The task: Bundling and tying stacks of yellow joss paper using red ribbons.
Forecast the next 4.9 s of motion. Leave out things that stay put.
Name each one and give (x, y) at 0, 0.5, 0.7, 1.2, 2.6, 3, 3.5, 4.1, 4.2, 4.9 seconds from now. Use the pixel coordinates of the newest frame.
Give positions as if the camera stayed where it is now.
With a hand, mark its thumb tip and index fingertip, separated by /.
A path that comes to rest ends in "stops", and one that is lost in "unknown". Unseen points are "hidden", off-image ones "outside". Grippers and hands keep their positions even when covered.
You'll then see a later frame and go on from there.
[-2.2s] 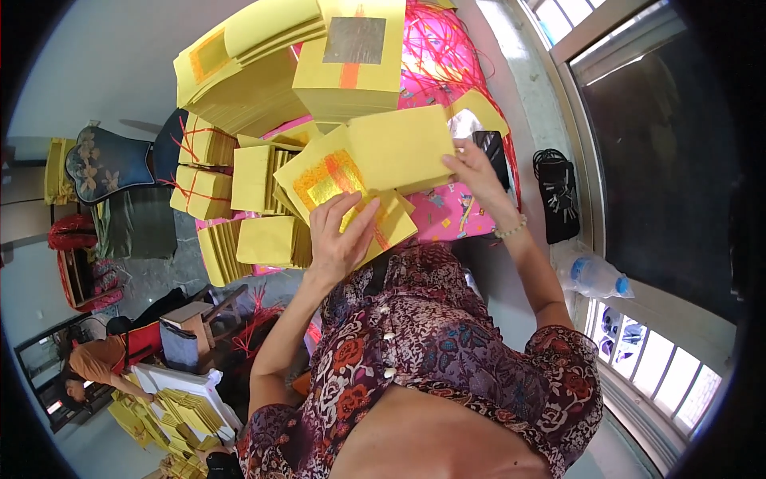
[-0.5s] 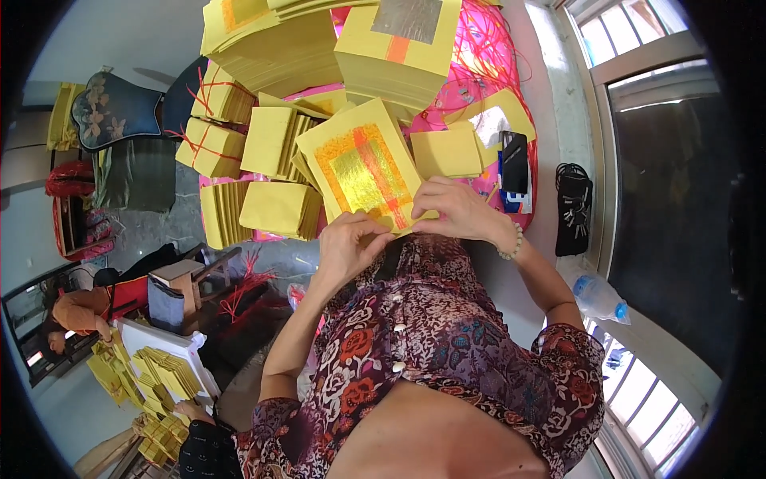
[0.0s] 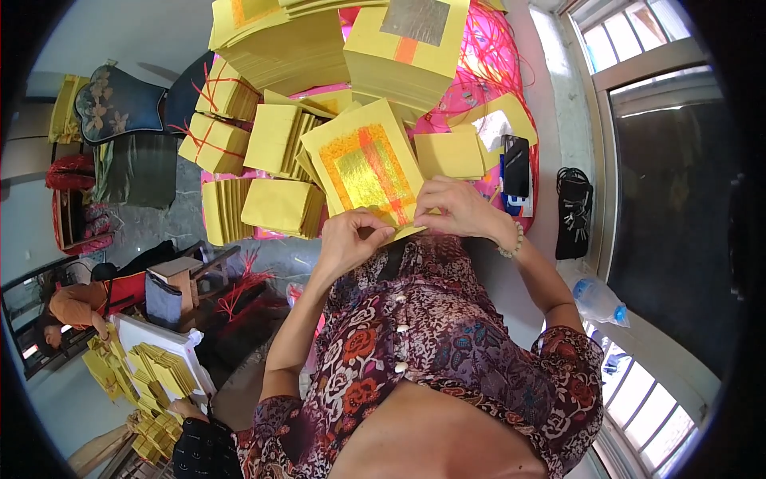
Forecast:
yellow joss paper with gold foil: (366, 170) (365, 168) (361, 163) (355, 142) (353, 142) (349, 137) (356, 136) (351, 135) (352, 135) (385, 138)
left hand: (390, 230)/(383, 228) (388, 225)/(380, 225) (384, 220)/(378, 194) (390, 201)/(370, 154) (392, 193)/(365, 147) (393, 193)/(364, 146) (398, 200)/(367, 148) (370, 185)/(362, 150) (366, 179)/(364, 156) (370, 183)/(388, 163)
right hand: (421, 226)/(426, 217) (417, 223)/(420, 211) (416, 205)/(419, 192) (379, 123)/(380, 108) (378, 127)/(391, 115) (382, 160)/(394, 148) (388, 172)/(400, 165) (382, 170)/(386, 155) (385, 171)/(389, 158) (429, 143)/(423, 139)

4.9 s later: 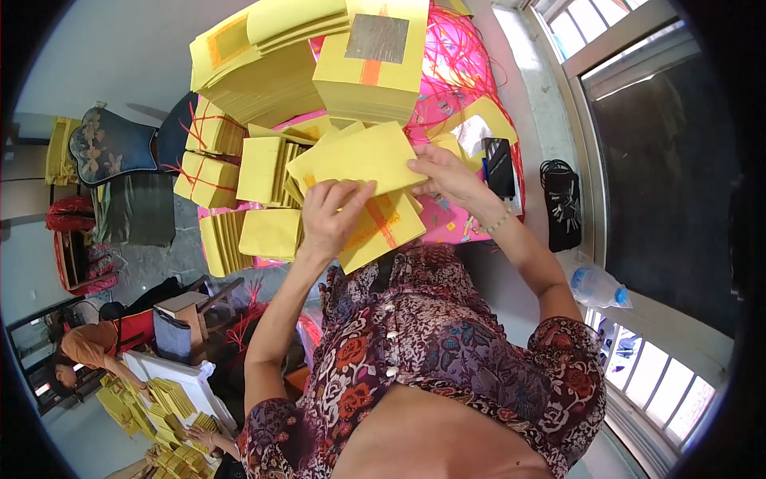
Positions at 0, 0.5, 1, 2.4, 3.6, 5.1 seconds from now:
yellow joss paper with gold foil: (363, 160) (434, 161) stops
yellow joss paper with gold foil: (375, 218) (375, 218) (375, 218) (338, 190) (331, 166) (334, 162)
left hand: (356, 205)/(370, 184) (387, 258)/(381, 229) (387, 259)/(381, 233) (377, 239)/(372, 228) (378, 218)/(358, 175) unknown
right hand: (409, 159)/(403, 156) (463, 167)/(463, 159) (455, 176)/(462, 166) (398, 225)/(400, 216) (363, 148)/(370, 121) (374, 188)/(382, 180)

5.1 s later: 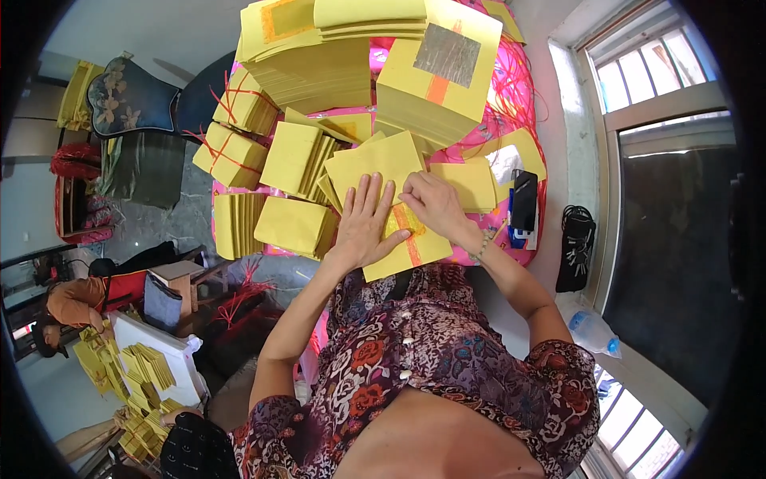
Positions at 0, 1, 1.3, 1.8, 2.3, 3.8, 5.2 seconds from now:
yellow joss paper with gold foil: (376, 168) (376, 170) (373, 166) (379, 163) (458, 169) (473, 183) (473, 183)
yellow joss paper with gold foil: (403, 224) (403, 224) (403, 224) (403, 224) (403, 224) (398, 206) (376, 180)
right hand: (404, 198)/(414, 193) (400, 201)/(409, 191) (399, 199)/(397, 179) (418, 170)/(430, 150) (489, 186)/(488, 173) (430, 249)/(432, 235) (400, 155)/(406, 147)

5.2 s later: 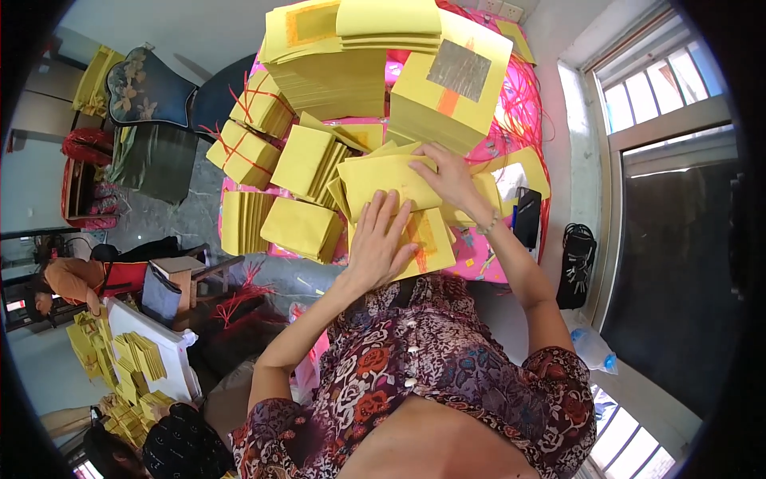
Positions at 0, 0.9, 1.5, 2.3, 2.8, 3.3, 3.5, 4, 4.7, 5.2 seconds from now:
yellow joss paper with gold foil: (389, 183) (388, 179) (389, 176) (392, 179) (390, 176) (392, 175) (398, 174) (445, 188) (467, 196) (468, 198)
left hand: (414, 246)/(408, 203) (418, 241)/(402, 194) (420, 243)/(401, 194) (389, 259)/(394, 218) (384, 240)/(391, 213) (377, 217)/(388, 204) (374, 214)/(385, 200) (403, 244)/(421, 230) (411, 273)/(416, 246) (409, 275)/(413, 248)
right hand: (412, 165)/(417, 158) (401, 160)/(410, 148) (411, 207)/(419, 202) (411, 211)/(420, 205) (406, 214)/(412, 201) (401, 210)/(410, 199) (419, 177)/(433, 169) (464, 192)/(461, 189) (486, 208)/(487, 205) (488, 211)/(497, 208)

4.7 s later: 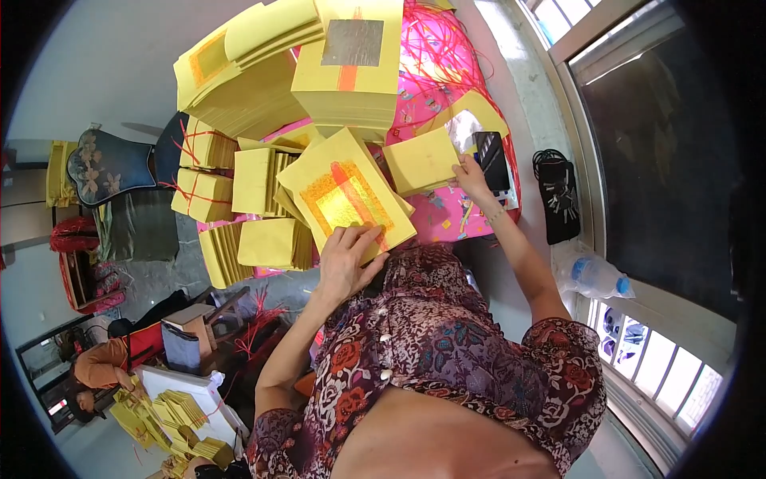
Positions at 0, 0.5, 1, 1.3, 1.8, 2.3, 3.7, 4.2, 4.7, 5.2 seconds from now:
yellow joss paper with gold foil: (423, 160) (422, 162) (407, 161) stops
yellow joss paper with gold foil: (345, 198) (345, 198) (345, 198) (324, 205) (325, 204) (326, 205) (315, 174) (317, 174) (307, 174) (313, 173)
left hand: (383, 256)/(378, 228) (381, 259)/(375, 231) (376, 261)/(368, 240) (374, 252)/(366, 249) (372, 247)/(367, 248) (372, 245)/(365, 248) (365, 224)/(345, 184) (369, 226)/(345, 183) (372, 226)/(344, 183) unknown
right hand: (451, 166)/(452, 163) (453, 168)/(463, 163) (404, 242)/(402, 218) (400, 241)/(402, 227) (394, 237)/(402, 228) (395, 236)/(402, 228) (352, 151)/(366, 145) (352, 150)/(369, 146) (358, 159)/(369, 151) (358, 188)/(368, 179)

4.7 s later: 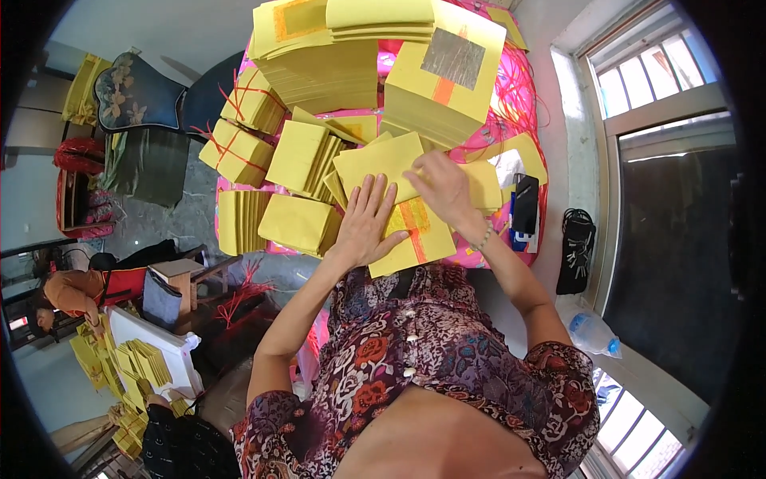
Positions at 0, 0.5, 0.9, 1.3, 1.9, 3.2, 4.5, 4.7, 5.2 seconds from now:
yellow joss paper with gold foil: (381, 169) (382, 170) (383, 169) (381, 167) (378, 161) (461, 185) (472, 188) stops
yellow joss paper with gold foil: (407, 222) (407, 222) (407, 222) (407, 222) (407, 222) (407, 222) (405, 202) stops
right hand: (415, 167)/(427, 163) (403, 194)/(415, 188) (404, 197)/(414, 189) (403, 199)/(413, 189) (407, 198)/(409, 184) (484, 192)/(485, 183) (436, 257)/(437, 240) stops

